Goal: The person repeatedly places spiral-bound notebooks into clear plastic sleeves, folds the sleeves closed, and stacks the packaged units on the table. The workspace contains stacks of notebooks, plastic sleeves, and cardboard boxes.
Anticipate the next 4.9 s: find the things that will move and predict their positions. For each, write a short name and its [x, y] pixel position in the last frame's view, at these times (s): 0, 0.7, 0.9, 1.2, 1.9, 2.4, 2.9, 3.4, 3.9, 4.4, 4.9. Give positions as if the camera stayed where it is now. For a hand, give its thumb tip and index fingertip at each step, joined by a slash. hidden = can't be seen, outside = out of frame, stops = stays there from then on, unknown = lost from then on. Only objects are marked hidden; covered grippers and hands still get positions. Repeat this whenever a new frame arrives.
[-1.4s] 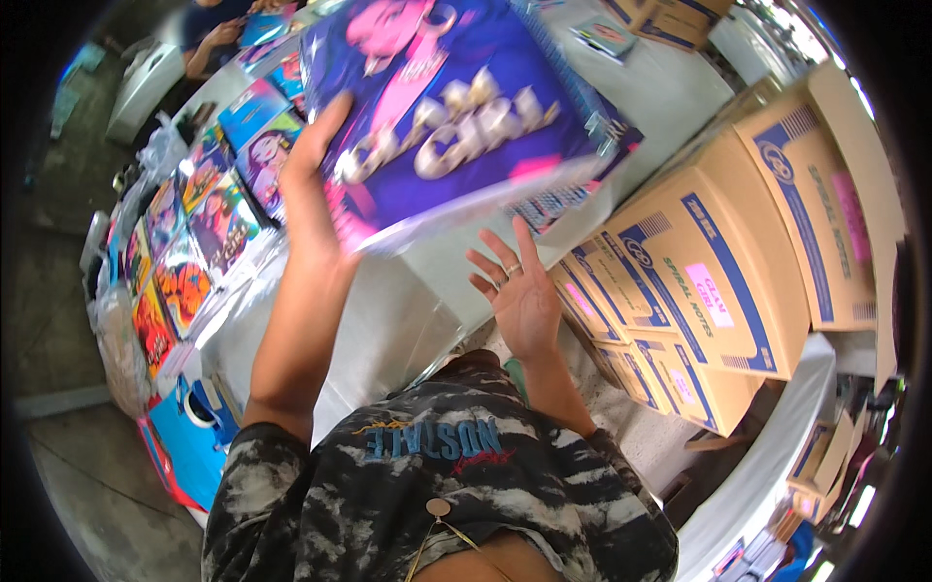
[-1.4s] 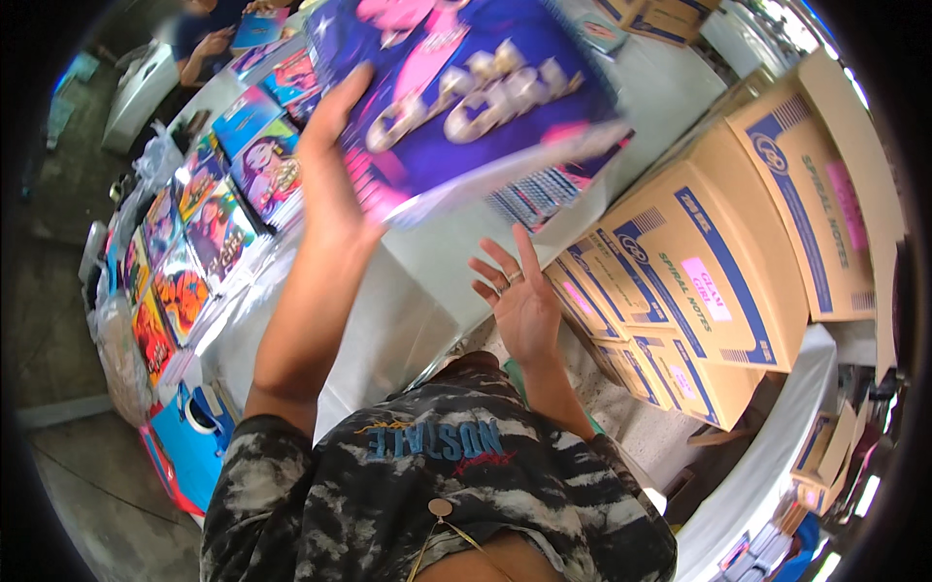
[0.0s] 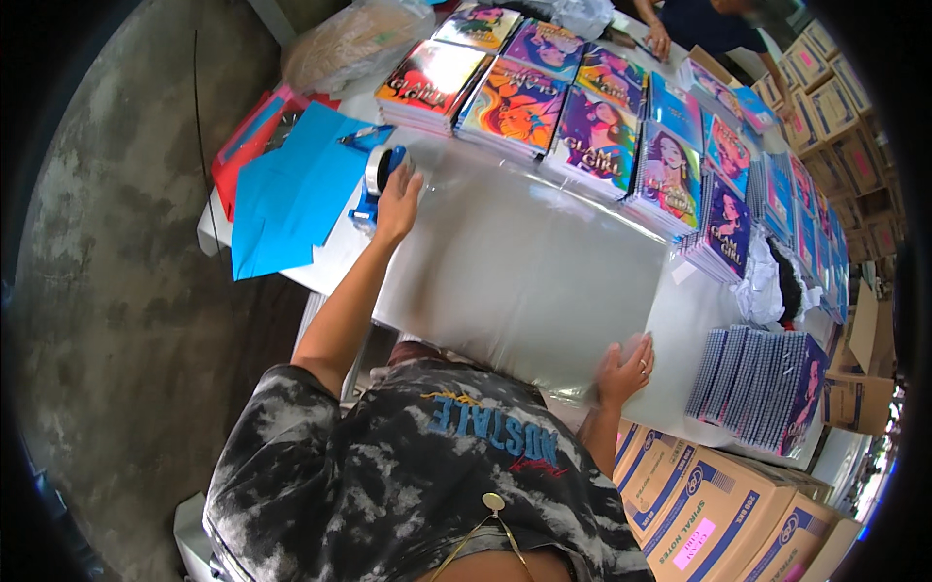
blue plastic sheet: [294, 192] [294, 192] [284, 175] [287, 192] [292, 192] stops
dark purple notebook with blue back: [725, 226] [725, 226] [725, 226] [725, 226] [725, 226] [725, 226] [725, 226] [731, 226] [566, 270] [576, 259] [576, 259]
lime green Glam Girl notebook: [671, 175] [671, 175] [671, 175] [671, 175] [671, 175] [671, 175] [671, 175] [679, 177] [522, 256] [519, 257] hidden
orange swirl Glam Girl notebook: [514, 105] [514, 105] [514, 105] [514, 105] [514, 105] [514, 105] [514, 105] [514, 105] [514, 105] [517, 112] [542, 259]
teal and purple Glam Girl notebook: [594, 141] [594, 141] [594, 141] [594, 141] [594, 141] [594, 141] [594, 141] [594, 141] [594, 141] [611, 142] [625, 149]
left hand: [418, 176]/[405, 165] [393, 134]/[384, 123] [258, 168]/[244, 175] [313, 188]/[301, 191] [273, 207]/[237, 225] [435, 97]/[413, 73] [588, 148]/[590, 115] [662, 203]/[669, 189] [487, 312]/[502, 286] [512, 158]/[521, 128] [518, 274]/[525, 233]
right hand: [617, 348]/[646, 337] [626, 347]/[652, 336] [631, 344]/[656, 331] [633, 348]/[660, 336] [630, 365]/[655, 353] [778, 268]/[805, 269] [808, 162]/[814, 153] [723, 228]/[729, 226] [592, 275]/[603, 254] [560, 134]/[602, 128] [583, 147]/[604, 126]

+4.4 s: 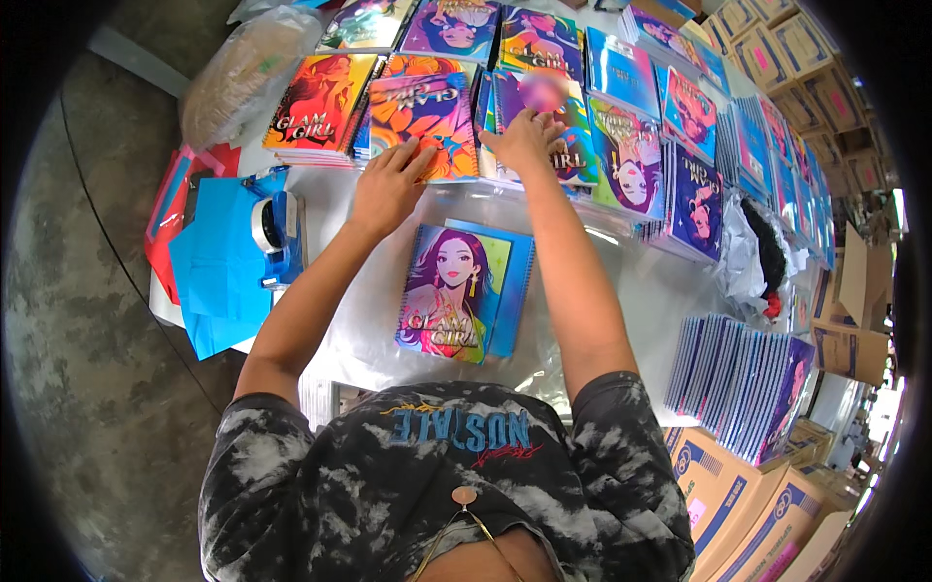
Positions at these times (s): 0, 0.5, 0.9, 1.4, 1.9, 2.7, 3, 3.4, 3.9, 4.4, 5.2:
orange swirl Glam Girl notebook: [419, 127] [470, 304] [467, 314] hidden hidden hidden hidden hidden hidden hidden hidden
teal and purple Glam Girl notebook: [546, 127] [564, 132] [633, 173] [457, 298] [455, 296] hidden hidden hidden hidden hidden hidden
red and orange Glam Girl notebook: [322, 103] [322, 103] [342, 97] [468, 232] [468, 232] [468, 232] [468, 232] [468, 232] hidden hidden hidden
white Glam Girl notebook: [366, 25] [366, 25] [366, 25] [366, 25] [378, 17] [454, 285] [457, 288] [457, 288] [457, 288] hidden hidden
yellow and dark Glam Girl notebook: [540, 42] [540, 42] [540, 42] [540, 42] [548, 44] [537, 53] [541, 48] [567, 25] [617, 222] [490, 274] [505, 281]
violet Glam Girl notebook: [451, 29] [451, 29] [451, 29] [451, 29] [451, 29] [451, 29] [451, 29] [461, 26] [445, 295] [406, 268] [450, 296]
left hand: [426, 180]/[429, 143] [454, 309]/[453, 267] [313, 141]/[315, 114] [402, 361]/[395, 356] [381, 42]/[368, 23] [413, 303]/[393, 298] [409, 150]/[389, 135] [499, 45]/[475, 33] [404, 257]/[421, 242] [349, 254]/[356, 229] [421, 276]/[397, 234]
right hand: [482, 131]/[532, 111] [511, 142]/[535, 109] [678, 198]/[675, 171] [493, 330]/[484, 316] [534, 68]/[538, 60] [490, 63]/[538, 40] [491, 65]/[540, 38] [611, 48]/[602, 32] [657, 204]/[654, 181] [522, 303]/[497, 300] [610, 77]/[606, 74]

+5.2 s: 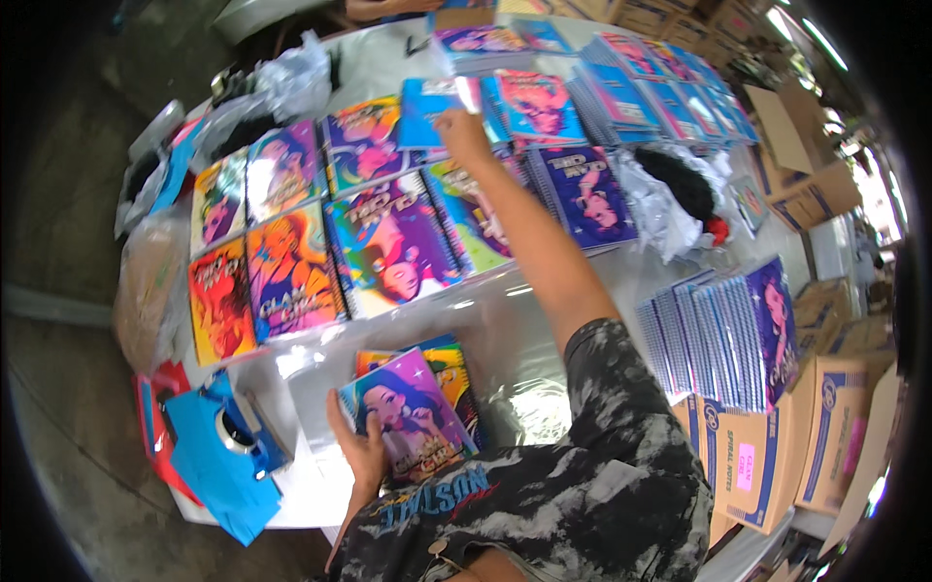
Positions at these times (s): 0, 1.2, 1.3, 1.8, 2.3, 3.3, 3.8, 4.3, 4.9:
clear plastic wrapping sheet: [451, 378] [451, 378] [451, 378] [451, 378] [451, 378] [451, 378] [451, 378] [451, 378] [436, 414]
yellow and dark Glam Girl notebook: [444, 381] [416, 407] [417, 408] [430, 378] [403, 360] hidden hidden hidden hidden
violet Glam Girl notebook: [408, 416] [350, 393] [353, 391] hidden hidden hidden hidden hidden hidden
pink and blue Glam Girl notebook: [534, 106] [539, 100] [550, 105] [396, 440] [399, 427] hidden hidden hidden hidden
bundle of spiral notebooks with blue-pink back: hidden hidden hidden hidden hidden [441, 464] [446, 451] [426, 401] [423, 408]
left hand: [372, 417]/[334, 393] [394, 428]/[345, 403] [391, 426]/[340, 402] [380, 406]/[325, 384] [388, 404]/[342, 389] [421, 502]/[365, 431] [433, 482]/[405, 436] [429, 446]/[409, 423] [351, 410]/[329, 398]
right hand: [437, 129]/[434, 127] [565, 117]/[580, 117] [553, 110]/[564, 103] [444, 408]/[477, 367] [431, 399]/[453, 366] [476, 504]/[484, 417] [472, 478]/[478, 413] [453, 419]/[476, 409] [530, 373]/[538, 360]

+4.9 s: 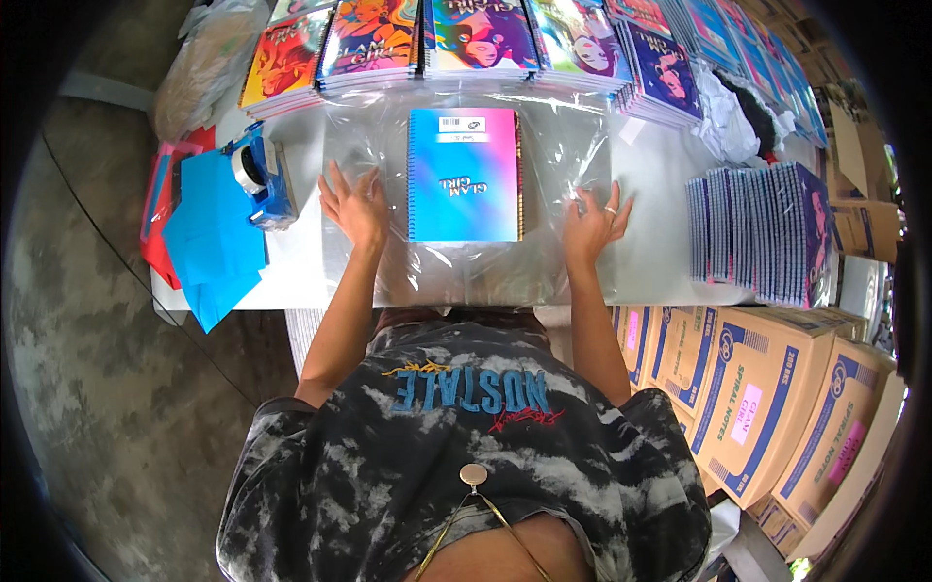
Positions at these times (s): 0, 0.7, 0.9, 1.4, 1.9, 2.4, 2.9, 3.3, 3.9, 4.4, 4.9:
clear plastic wrapping sheet: [469, 204] [473, 201] [466, 196] [467, 208] [471, 211] [468, 205] [478, 199] [481, 195] [471, 204] [467, 190] [456, 147]
bundle of spiral notebooks with blue-pink back: [465, 175] [465, 175] [465, 175] [467, 194] [468, 196] [470, 192] [473, 190] [473, 190] [466, 193] [468, 190] [454, 148]
left hand: [378, 182]/[360, 165] [382, 191]/[379, 198] [429, 182]/[422, 187] [422, 151]/[409, 114] [520, 113]/[505, 94] [446, 180]/[432, 144] [432, 300]/[434, 268] [252, 198]/[267, 205] [441, 149]/[434, 154] [421, 161]/[399, 142] [423, 167]/[408, 137]
right hand: [574, 200]/[585, 190] [583, 186]/[581, 196] [528, 178]/[526, 184] [453, 203]/[466, 209] [455, 207]/[467, 211] [461, 203]/[466, 208] [465, 211]/[476, 215] [480, 210]/[453, 169] [472, 213]/[465, 111] [503, 159]/[522, 131] [500, 126]/[528, 89]

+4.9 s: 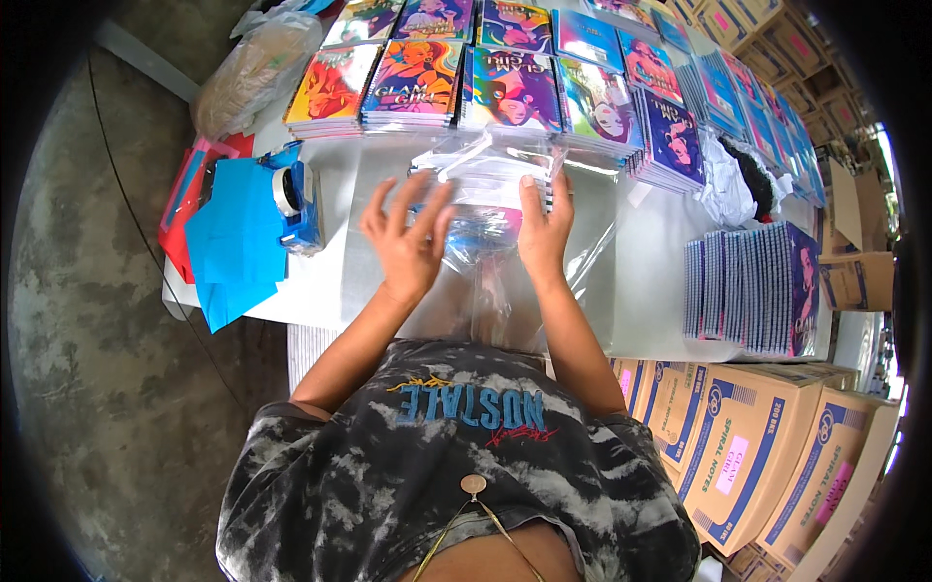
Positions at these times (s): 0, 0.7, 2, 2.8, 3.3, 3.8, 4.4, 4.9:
clear plastic wrapping sheet: [481, 196] [475, 194] [470, 200] [468, 212] [454, 196] [455, 195] [458, 181] [446, 186]
bundle of spiral notebooks with blue-pink back: [481, 196] [474, 194] [470, 200] [470, 199] [454, 191] [455, 195] [456, 185] [446, 186]
left hand: [452, 210]/[442, 181] [477, 107]/[460, 78] [270, 214]/[275, 220] [532, 293]/[537, 293] [442, 209]/[416, 171] [361, 148]/[324, 77] [444, 210]/[441, 180] [447, 134]/[427, 99]
right hand: [523, 181]/[550, 150] [484, 220]/[469, 191] [495, 219]/[493, 237] [439, 206]/[436, 144] [474, 201]/[492, 162] [549, 270]/[545, 234] [496, 190]/[524, 154] [459, 215]/[449, 183]

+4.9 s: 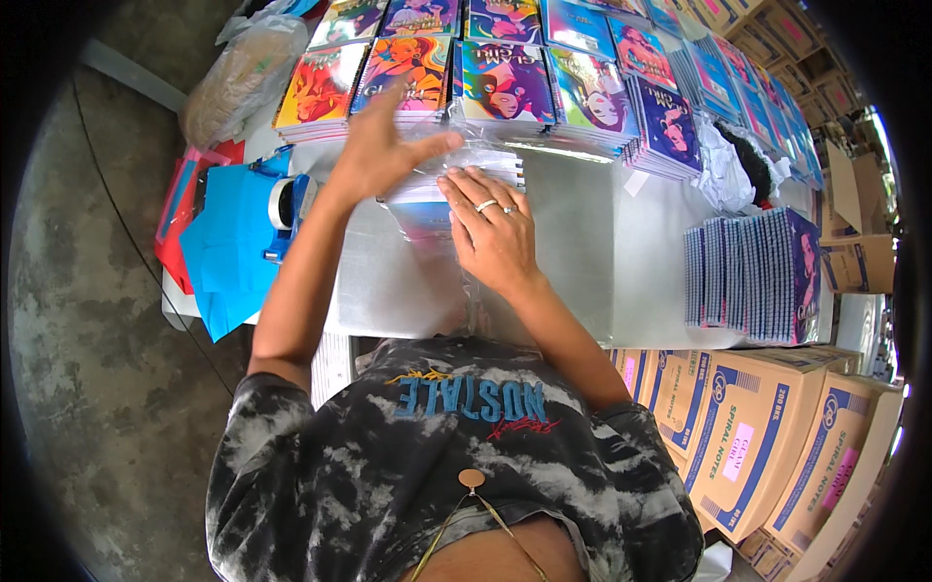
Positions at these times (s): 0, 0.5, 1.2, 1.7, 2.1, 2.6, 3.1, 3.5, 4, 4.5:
clear plastic wrapping sheet: [444, 186] [451, 177] [448, 187] [454, 184] [447, 187] [485, 190] [833, 285] [821, 281] stops
bundle of spiral notebooks with blue-pink back: [444, 186] [451, 177] [448, 187] [454, 184] [447, 187] [485, 190] [833, 285] [821, 281] stops
dark purple notebook with blue back: [667, 125] [667, 125] [667, 125] [667, 125] [667, 125] [667, 125] [667, 125] [675, 124] [663, 232] [626, 254]
lime green Glam Girl notebook: [591, 92] [591, 92] [591, 92] [591, 92] [591, 92] [591, 92] [591, 92] [591, 92] [603, 90] [525, 40]
left hand: [444, 132]/[422, 97] [437, 227]/[466, 199] [254, 261]/[266, 262] [266, 183]/[277, 190] [456, 217]/[448, 250] [418, 232]/[419, 184] [795, 247]/[829, 237] [693, 159]/[703, 129] [627, 147]/[628, 109] [461, 50]/[470, 37]
right hand: [458, 214]/[447, 182] [471, 202]/[469, 185] [472, 202]/[475, 210] [468, 205]/[471, 211] [473, 210]/[451, 189] [483, 210]/[499, 153] [805, 356]/[839, 343] [743, 308]/[763, 301] [689, 251]/[696, 245] [651, 271]/[653, 259]

